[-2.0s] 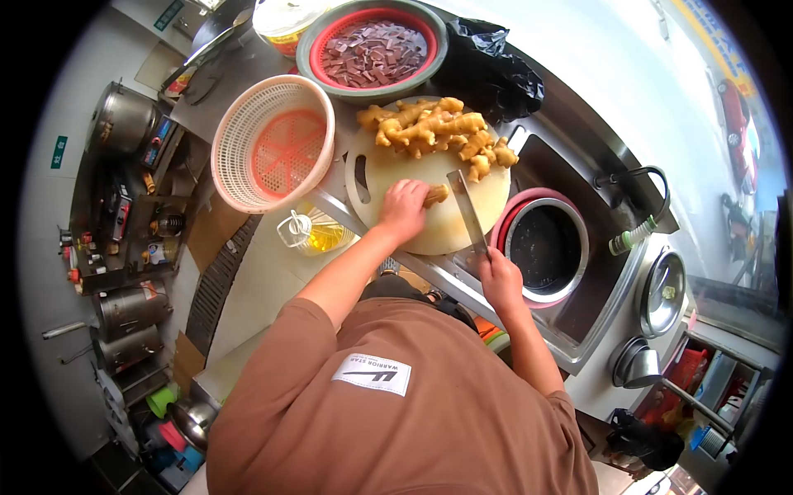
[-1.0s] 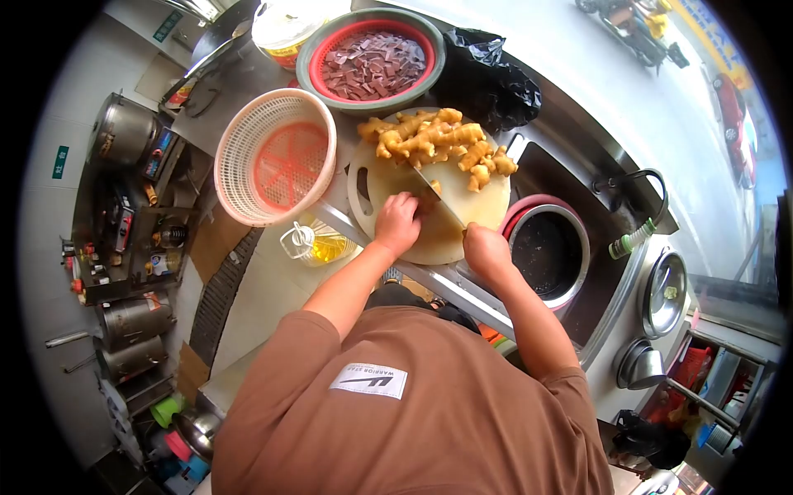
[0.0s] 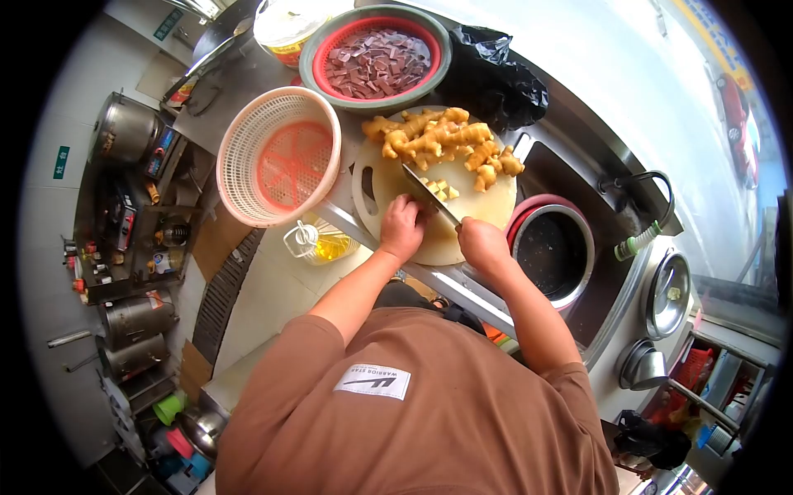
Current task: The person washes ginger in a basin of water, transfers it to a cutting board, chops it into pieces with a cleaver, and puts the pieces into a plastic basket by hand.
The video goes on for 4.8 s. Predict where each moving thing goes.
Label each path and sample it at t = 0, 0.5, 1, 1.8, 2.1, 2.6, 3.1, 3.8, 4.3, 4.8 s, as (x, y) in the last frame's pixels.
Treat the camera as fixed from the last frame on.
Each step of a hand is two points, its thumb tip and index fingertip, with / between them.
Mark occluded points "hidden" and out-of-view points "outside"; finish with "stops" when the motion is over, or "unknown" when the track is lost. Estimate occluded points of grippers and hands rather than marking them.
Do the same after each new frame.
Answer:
steel cleaver: (431, 198) (424, 197) (420, 203) (411, 198) (415, 212) (426, 210) (472, 235) (437, 214) (361, 147) (544, 248)
small ginger piece: (434, 197) (433, 197) (431, 198) (429, 198) (429, 199) (432, 197) (444, 199) (424, 190) (290, 174) (290, 174)
left hand: (426, 214)/(423, 206) (426, 216)/(424, 209) (407, 221)/(407, 211) (408, 218)/(408, 212) (409, 220)/(407, 214) (410, 219)/(408, 210) (454, 214)/(451, 181) (437, 205)/(426, 178) (289, 130)/(284, 126) (485, 193)/(477, 175)
right hand: (465, 231)/(468, 234) (454, 228)/(458, 231) (452, 239)/(457, 243) (442, 231)/(449, 234) (448, 246)/(455, 249) (462, 245)/(465, 246) (462, 266)/(462, 275) (425, 255)/(429, 264) (366, 204)/(368, 206) (521, 285)/(517, 281)

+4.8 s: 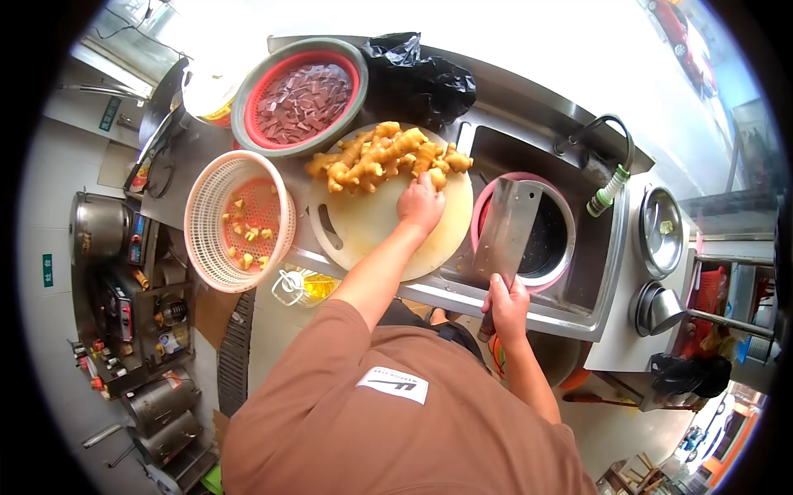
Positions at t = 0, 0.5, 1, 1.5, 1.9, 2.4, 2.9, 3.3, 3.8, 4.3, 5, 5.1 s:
steel cleaver: (508, 231) (416, 237) (388, 228) (389, 227) (376, 227) (369, 229) (443, 231) (440, 236) (445, 223) (432, 241) (381, 211) (382, 209)
long knobby ginger piece: (441, 168) (376, 238) (378, 237) (379, 233) (381, 226) (381, 226) (386, 223) (383, 223) (385, 211) (381, 233) (385, 221) (384, 223)
left hand: (439, 194)/(425, 179) (363, 263)/(353, 250) (362, 262)/(350, 249) (361, 254)/(352, 240) (356, 243)/(349, 234) (355, 242)/(350, 237) (359, 243)/(370, 212) (376, 249)/(360, 236) (386, 222)/(364, 210) (389, 248)/(359, 227) (390, 239)/(372, 225) (391, 240)/(369, 227)
right hand: (496, 275)/(491, 272) (455, 271)/(454, 264) (426, 252)/(433, 253) (426, 253)/(434, 255) (417, 252)/(423, 252) (410, 254)/(418, 253) (465, 268)/(471, 270) (460, 272)/(468, 276) (465, 260)/(471, 264) (458, 277)/(463, 279) (420, 236)/(431, 238) (421, 241)/(432, 243)

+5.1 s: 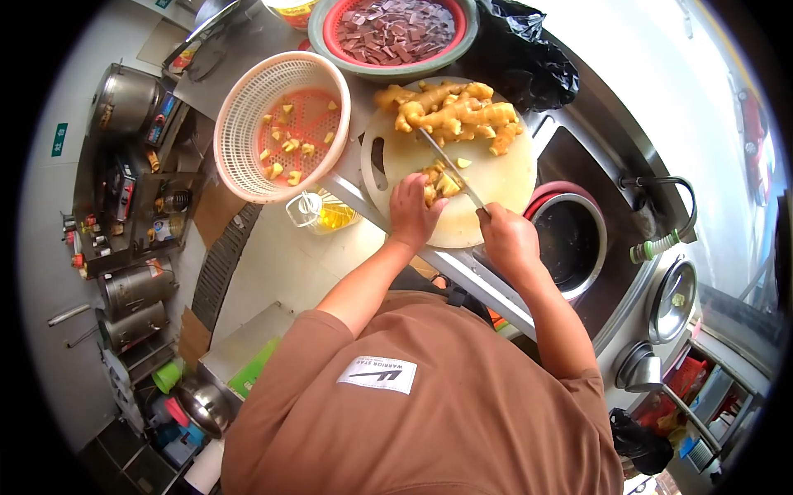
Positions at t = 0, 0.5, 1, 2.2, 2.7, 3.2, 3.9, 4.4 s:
steel cleaver: (451, 168) (443, 171) (439, 170) (507, 225) (455, 201) (324, 121) (509, 201) (504, 208)
long knobby ginger piece: (440, 182) (434, 184) (436, 183) (454, 178) (456, 178) (295, 93) hidden hidden
left hand: (442, 202)/(425, 181) (424, 217)/(412, 189) (425, 210)/(418, 188) (455, 205)/(447, 162) (468, 196)/(460, 167) (308, 99)/(288, 89) (343, 130)/(351, 89) (366, 102)/(349, 76)
right hand: (479, 218)/(488, 223) (474, 216)/(485, 222) (467, 218)/(479, 225) (500, 253)/(499, 262) (446, 231)/(450, 243) (324, 157)/(339, 171) (502, 254)/(496, 255) (502, 257)/(499, 262)

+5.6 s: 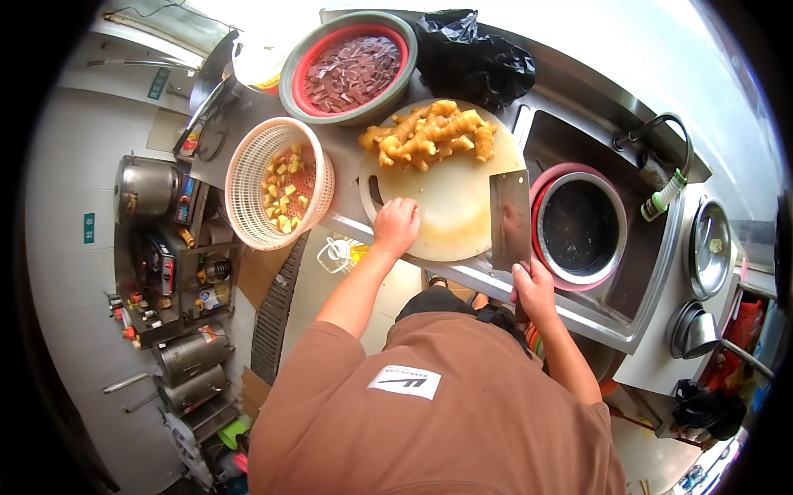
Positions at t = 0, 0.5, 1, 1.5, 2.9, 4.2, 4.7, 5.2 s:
steel cleaver: (511, 220) (517, 219) (545, 234) (459, 216) (426, 207) (440, 206) (433, 216) (453, 211)
stubby ginger piece: (484, 142) (484, 142) (482, 140) (419, 206) (418, 205) (432, 196) stops
left hand: (415, 213)/(415, 207) (387, 171)/(386, 162) (497, 162)/(489, 144) (412, 213)/(402, 201) (409, 211)/(398, 200) (419, 208)/(416, 202) (409, 213)/(409, 210) (412, 218)/(411, 202)
right hand: (515, 265)/(523, 278) (519, 261)/(519, 268) (539, 279)/(536, 283) (495, 257)/(494, 249) (463, 235)/(469, 237) (474, 233)/(483, 237) (470, 240)/(478, 241) (483, 246)/(491, 247)

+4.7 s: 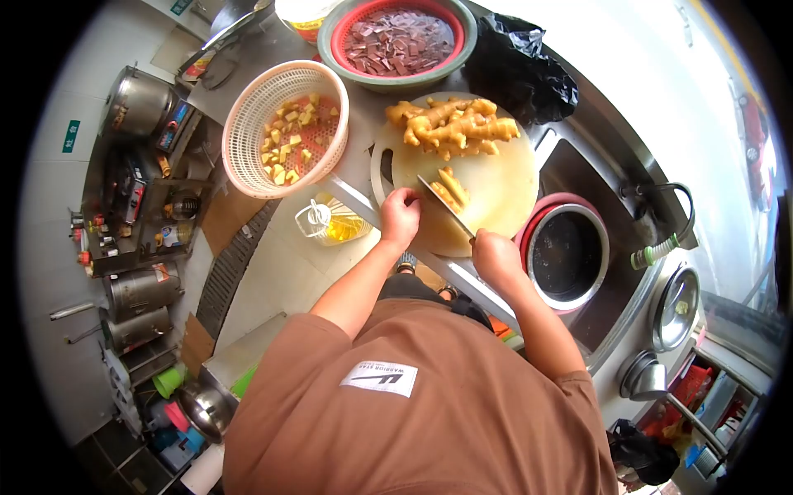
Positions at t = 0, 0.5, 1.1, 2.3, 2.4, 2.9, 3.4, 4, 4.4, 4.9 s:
steel cleaver: (445, 208) (470, 209) (480, 213) (454, 183) (458, 193) (457, 189) (442, 181) (424, 188) (458, 204) (467, 195)
stubby ginger piece: (449, 191) (446, 193) (447, 204) (452, 190) (452, 189) (453, 188) (452, 186) (455, 184) (470, 186) (470, 186)
left hand: (419, 198)/(418, 195) (420, 203)/(423, 187) (446, 227)/(435, 199) (445, 212)/(438, 194) (447, 210)/(436, 195) (440, 213)/(432, 198) (439, 212)/(436, 203) (440, 209)/(440, 202) (433, 203)/(431, 190) (418, 194)/(446, 190)
right hand: (475, 241)/(482, 244) (490, 251)/(497, 253) (499, 258)/(502, 260) (489, 223)/(495, 227) (493, 232)/(499, 236) (492, 229)/(500, 235) (473, 219)/(482, 224) (467, 226)/(471, 225) (492, 243)/(496, 244) (479, 242)/(473, 247)

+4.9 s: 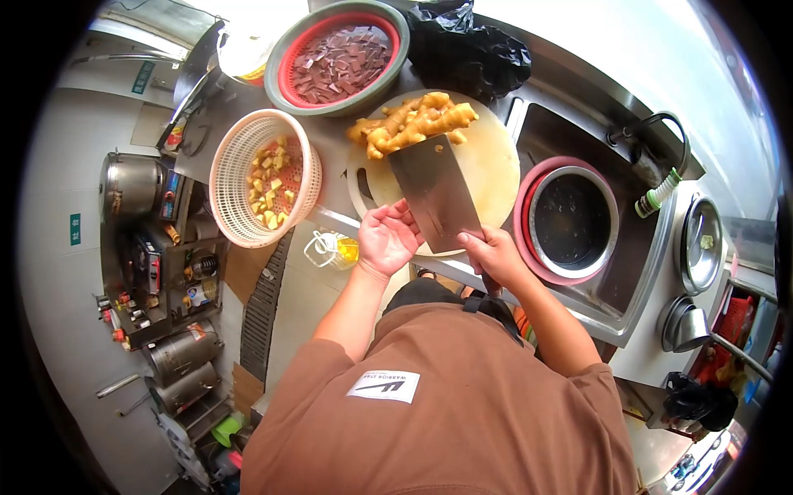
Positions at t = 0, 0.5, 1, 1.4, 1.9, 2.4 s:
steel cleaver: (436, 194) (464, 203) (456, 208) (502, 207) (455, 207) (411, 211)
stubby ginger piece: (423, 188) (423, 188) (423, 188) (423, 188) (436, 183) (361, 184)
left hand: (388, 207)/(413, 195) (422, 218)/(448, 201) (453, 219)/(458, 204) (408, 197)/(410, 186) (456, 197)/(436, 169) (406, 192)/(386, 172)
right hand: (460, 238)/(458, 243) (481, 239)/(481, 245) (477, 247)/(483, 256) (511, 240)/(512, 249) (459, 238)/(461, 246) (418, 252)/(423, 260)

